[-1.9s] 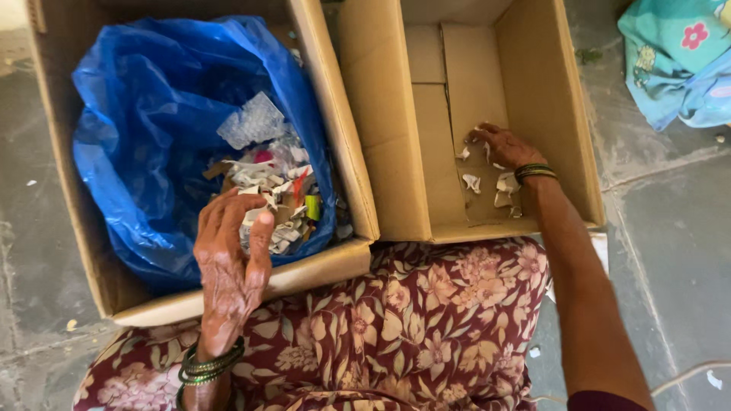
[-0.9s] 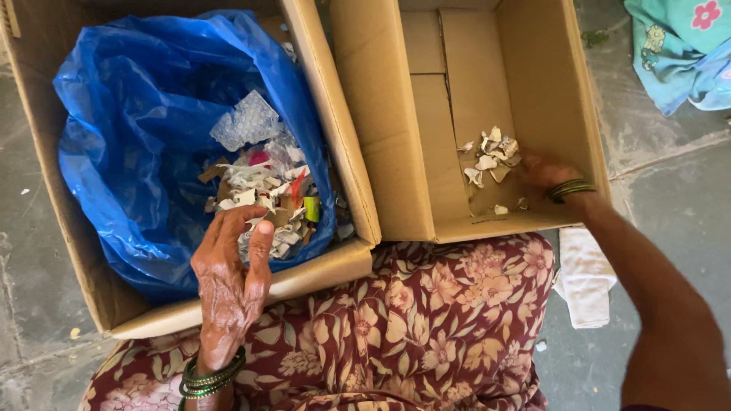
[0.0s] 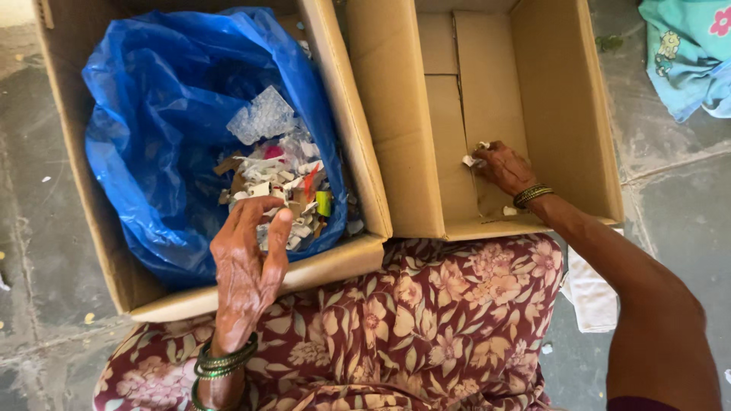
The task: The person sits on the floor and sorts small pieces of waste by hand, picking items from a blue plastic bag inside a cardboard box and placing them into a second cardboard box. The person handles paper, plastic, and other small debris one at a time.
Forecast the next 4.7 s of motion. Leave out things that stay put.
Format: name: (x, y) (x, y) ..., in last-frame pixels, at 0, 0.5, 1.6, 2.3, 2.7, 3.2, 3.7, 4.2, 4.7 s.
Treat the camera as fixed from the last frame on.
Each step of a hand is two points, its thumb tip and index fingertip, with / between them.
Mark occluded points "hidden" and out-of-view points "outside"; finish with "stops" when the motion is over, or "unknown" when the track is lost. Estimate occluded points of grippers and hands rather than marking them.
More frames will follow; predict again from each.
handful of torn paper scraps: (476, 156) (490, 134) (229, 230) (223, 227) (206, 220) (229, 224) (236, 228) (232, 234) (220, 233)
red and white paper scrap: hidden hidden hidden hidden (198, 223) (218, 233) (238, 242) (237, 237) (231, 222)
left hand: (283, 208)/(277, 204) (239, 214)/(248, 161) (212, 191)/(222, 192) (215, 190)/(225, 190) (154, 193)/(194, 199) (200, 204)/(243, 215) (210, 206)/(259, 218) (193, 201)/(259, 217) (165, 197)/(243, 200)
right hand: (481, 174)/(476, 158) (491, 144)/(488, 126) (242, 253)/(192, 233) (253, 203)/(243, 191) (278, 175)/(270, 168) (267, 225)/(248, 189) (265, 197)/(255, 194) (237, 220)/(227, 212) (228, 254)/(227, 233)

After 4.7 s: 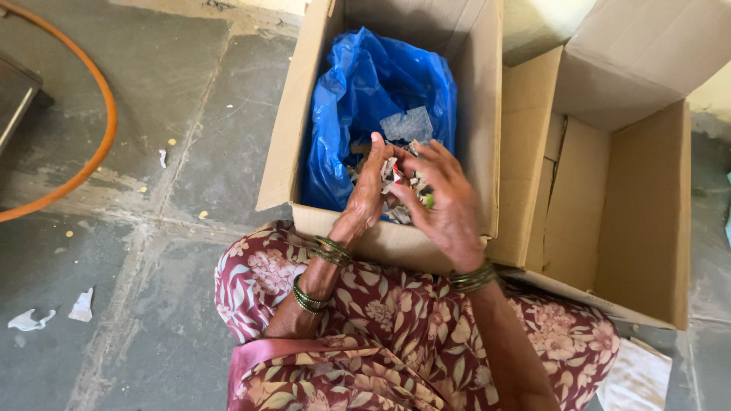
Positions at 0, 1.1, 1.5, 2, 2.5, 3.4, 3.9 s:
red and white paper scrap: (396, 171) hidden hidden (420, 165) (454, 155) hidden hidden
left hand: (372, 135)/(409, 162) (412, 156)/(420, 166) (412, 157)/(418, 165) (414, 164)/(416, 167) (370, 134)/(399, 148) (374, 142)/(392, 145) (384, 144)/(402, 145)
right hand: (400, 183)/(409, 168) (432, 154)/(435, 155) (446, 153)/(449, 148) (433, 171)/(427, 161) (463, 151)/(458, 151) (434, 166)/(440, 151) (406, 157)/(413, 150)

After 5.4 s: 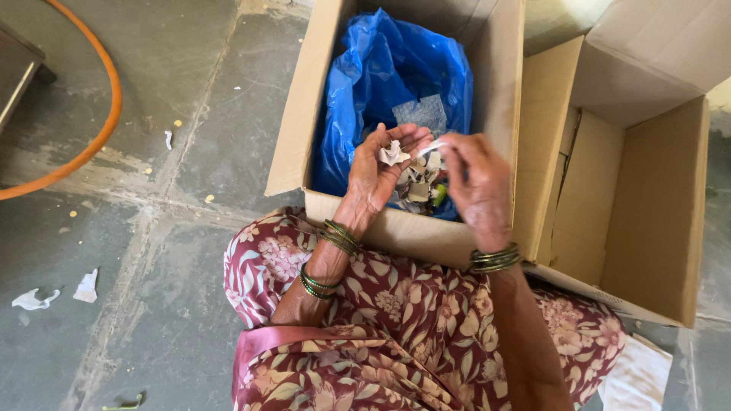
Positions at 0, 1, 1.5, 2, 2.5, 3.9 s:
handful of torn paper scraps: (393, 153) (415, 172) hidden hidden hidden hidden
clump of mixed paper and plastic scraps: hidden hidden (409, 168) (419, 151) (419, 149) (455, 127)
left hand: (381, 123)/(413, 129) (392, 126)/(403, 115) (396, 124)/(401, 112) (398, 127)/(388, 104) (401, 120)/(426, 128) (461, 117)/(464, 122)
right hand: (442, 146)/(442, 139) (441, 155)/(451, 129) (410, 207)/(387, 173) (422, 169)/(413, 149) (421, 164)/(432, 121) (532, 179)/(516, 166)

